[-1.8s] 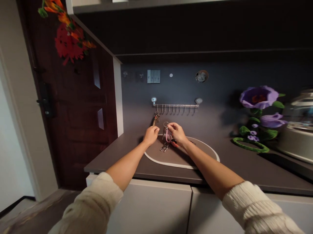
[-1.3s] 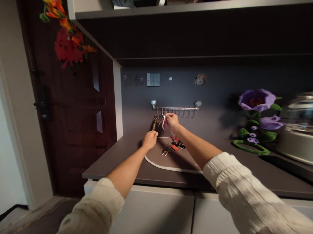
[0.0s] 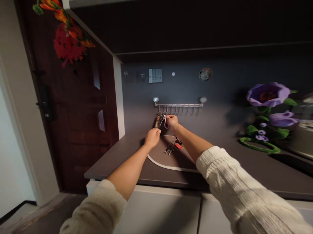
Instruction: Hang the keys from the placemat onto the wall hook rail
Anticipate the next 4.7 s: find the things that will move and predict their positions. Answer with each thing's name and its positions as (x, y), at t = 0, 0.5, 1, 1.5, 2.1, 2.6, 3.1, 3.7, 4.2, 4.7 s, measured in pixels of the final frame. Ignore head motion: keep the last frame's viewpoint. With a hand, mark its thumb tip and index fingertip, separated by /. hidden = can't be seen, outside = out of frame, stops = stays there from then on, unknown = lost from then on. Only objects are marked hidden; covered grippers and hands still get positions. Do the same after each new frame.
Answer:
small silver key on ring: (171, 148) (171, 148) (171, 148) (171, 148) (171, 148) (169, 141) (170, 139) (172, 139) (174, 129) (172, 116)
left hand: (160, 131)/(161, 134) (161, 132)/(163, 134) (167, 141)/(169, 142) (168, 144)/(169, 145) (167, 141)/(167, 143) (166, 136)/(166, 138) (167, 134)/(167, 135) (169, 135)/(169, 136) (167, 135)/(167, 138) (166, 136)/(166, 140)
right hand: (166, 116)/(166, 117) (170, 121)/(170, 120) (175, 134)/(173, 130) (175, 142)/(171, 139) (175, 141)/(170, 139) (172, 140)/(169, 139) (170, 137)/(169, 137) (171, 136)/(171, 137) (174, 126)/(174, 127) (172, 111)/(170, 113)

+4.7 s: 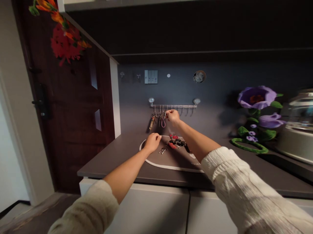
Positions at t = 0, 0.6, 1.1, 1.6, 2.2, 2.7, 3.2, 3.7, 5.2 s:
bunch of small silver keys: (162, 151) (162, 151) (162, 151) (162, 151) (162, 151) (162, 151) (163, 150) (164, 145) (168, 141)
left hand: (161, 136)/(161, 140) (160, 136)/(161, 140) (160, 136)/(161, 140) (162, 139)/(162, 140) (163, 143)/(163, 144) (165, 147)/(164, 147) (165, 146)/(163, 145) (166, 140)/(163, 139) (162, 137)/(161, 141)
right hand: (167, 112)/(165, 113) (164, 112)/(162, 113) (165, 115)/(163, 115) (167, 116)/(165, 116) (171, 140)/(169, 142) (169, 142)/(167, 143) (168, 142)/(167, 143) (167, 141)/(165, 140) (168, 134)/(169, 136)

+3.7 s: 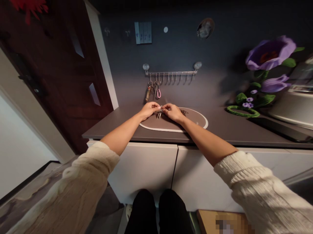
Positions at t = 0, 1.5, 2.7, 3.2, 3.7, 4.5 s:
bunch of small silver keys: (160, 112) (164, 108) (164, 87) stops
left hand: (162, 108)/(160, 108) (158, 106)/(158, 110) (160, 109)/(160, 112) (160, 109)/(160, 113) (160, 113)/(158, 114) (167, 108)/(168, 108)
right hand: (164, 110)/(162, 109) (165, 102)/(166, 104) (167, 79)/(165, 81) (167, 83)/(165, 83) (170, 86)/(168, 86) (178, 107)/(175, 105)

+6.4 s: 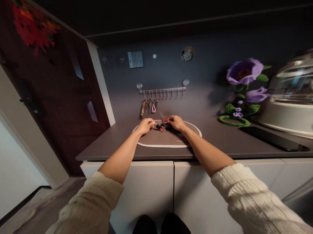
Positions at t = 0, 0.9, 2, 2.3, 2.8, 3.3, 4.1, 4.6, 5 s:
black keys with brown strap: (160, 127) (157, 126) (157, 121) (158, 119) (158, 115) stops
black-headed key: hidden (165, 124) (167, 116) (169, 115) (168, 113) (167, 112) (166, 101) (163, 97) (163, 97)
left hand: (154, 122)/(155, 125) (152, 120)/(153, 122) (149, 115)/(150, 113) (151, 114)/(151, 111) (154, 112)/(154, 109) (154, 115)/(154, 110) (152, 115)/(151, 111) stops
right hand: (168, 121)/(167, 121) (165, 122)/(165, 124) (166, 111)/(166, 113) (168, 110)/(168, 111) (168, 111)/(170, 110) (165, 111)/(166, 109) (165, 98)/(166, 96) (162, 96)/(162, 94) (162, 98)/(162, 96)

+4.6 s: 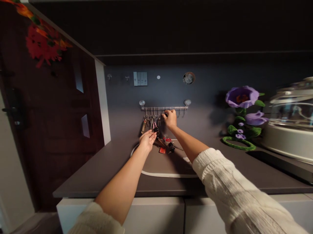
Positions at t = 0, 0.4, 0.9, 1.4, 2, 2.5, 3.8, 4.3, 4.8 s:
black keys with brown strap: (158, 136) (158, 136) (158, 136) (158, 135) (157, 138) (158, 142) stops
black-headed key: (171, 147) (171, 147) (171, 147) (171, 147) (171, 147) (171, 147) (171, 146) (172, 141) (179, 135)
right hand: (163, 114)/(163, 112) (163, 116)/(163, 114) (164, 120)/(164, 115) (166, 125)/(166, 119) (174, 143)/(174, 144) (173, 146)/(170, 145) (171, 142)/(173, 145) (174, 137)/(173, 138) (179, 130)/(179, 132)

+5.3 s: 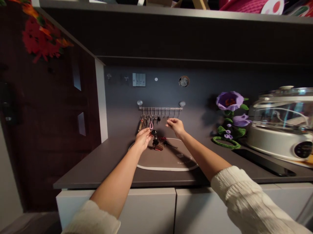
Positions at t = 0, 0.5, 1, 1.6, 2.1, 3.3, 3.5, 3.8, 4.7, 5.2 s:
black keys with brown strap: (156, 141) (154, 142) (154, 142) (153, 141) (152, 140) (149, 137) stops
black-headed key: (168, 125) (164, 117) (162, 117) stops
key with red charm: (164, 139) (164, 139) (164, 139) (164, 139) (164, 139) (164, 139) (164, 139) (164, 139) (165, 137) (168, 133)
left hand: (150, 131)/(149, 128) (149, 132)/(148, 129) (148, 133)/(147, 130) (147, 133)/(146, 130) (147, 132)/(146, 130) (143, 130)/(142, 127) stops
right hand: (166, 120)/(169, 120) (163, 116)/(165, 114) (163, 115)/(164, 113) (163, 119)/(165, 116) (164, 124)/(164, 121) (166, 136)/(165, 137) (166, 136)/(164, 135) (164, 139)/(162, 137) (165, 134)/(165, 137) (168, 126)/(167, 126)

